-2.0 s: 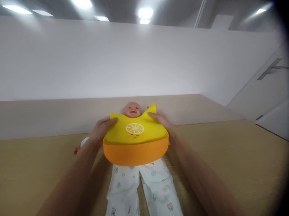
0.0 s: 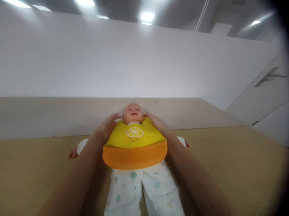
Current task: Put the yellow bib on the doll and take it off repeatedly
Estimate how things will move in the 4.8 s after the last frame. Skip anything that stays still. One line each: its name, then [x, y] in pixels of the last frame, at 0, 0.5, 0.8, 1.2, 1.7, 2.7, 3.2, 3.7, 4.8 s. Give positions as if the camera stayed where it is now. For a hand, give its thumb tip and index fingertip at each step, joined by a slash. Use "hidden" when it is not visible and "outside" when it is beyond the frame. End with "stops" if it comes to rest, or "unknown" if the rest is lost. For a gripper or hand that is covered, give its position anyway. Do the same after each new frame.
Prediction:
yellow bib with orange pocket: [135, 142] [134, 143] [134, 144] [133, 146] [132, 147] [132, 150] [133, 151] stops
baby doll in white pajamas: [140, 172] [139, 173] [138, 174] [137, 175] [137, 178] [137, 184] [139, 184] stops
left hand: [120, 114]/[124, 116] [119, 111]/[127, 115] [119, 111]/[128, 113] [118, 110]/[127, 113] [119, 110]/[128, 114] [129, 124]/[127, 121] [129, 123]/[128, 121] [129, 120]/[129, 117] [127, 116]/[127, 117]

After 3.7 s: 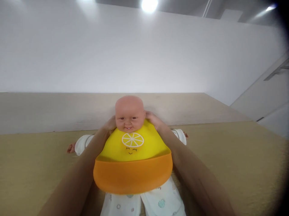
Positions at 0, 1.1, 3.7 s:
baby doll in white pajamas: [139, 196] [141, 195] [144, 193]
left hand: [128, 120]/[129, 115] [125, 115]/[126, 115] [121, 114]/[119, 113]

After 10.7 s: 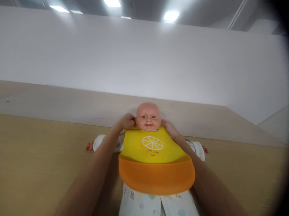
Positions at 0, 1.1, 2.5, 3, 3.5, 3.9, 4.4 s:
yellow bib with orange pocket: [154, 157] [154, 157] [153, 157] [152, 157] [148, 154] stops
baby doll in white pajamas: [158, 197] [157, 198] [156, 198] [156, 197] [152, 191] stops
left hand: [134, 124]/[132, 126] [138, 116]/[137, 119] [139, 115]/[136, 118] [140, 115]/[140, 118] [139, 122]/[140, 122] [139, 125]/[139, 125] [135, 126]/[134, 126]
right hand: [157, 120]/[155, 122] [158, 122]/[155, 123] [157, 124]/[151, 123] [159, 122]/[158, 122] [160, 124]/[159, 125] [161, 126]/[160, 127] [165, 129]/[166, 132]

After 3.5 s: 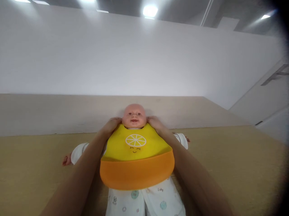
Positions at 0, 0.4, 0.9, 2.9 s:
left hand: [124, 122]/[126, 123] [125, 126]/[125, 126] [118, 127]/[118, 128] unknown
right hand: [145, 122]/[145, 123] [146, 124]/[146, 125] [149, 126]/[151, 129] [155, 148]/[151, 141]

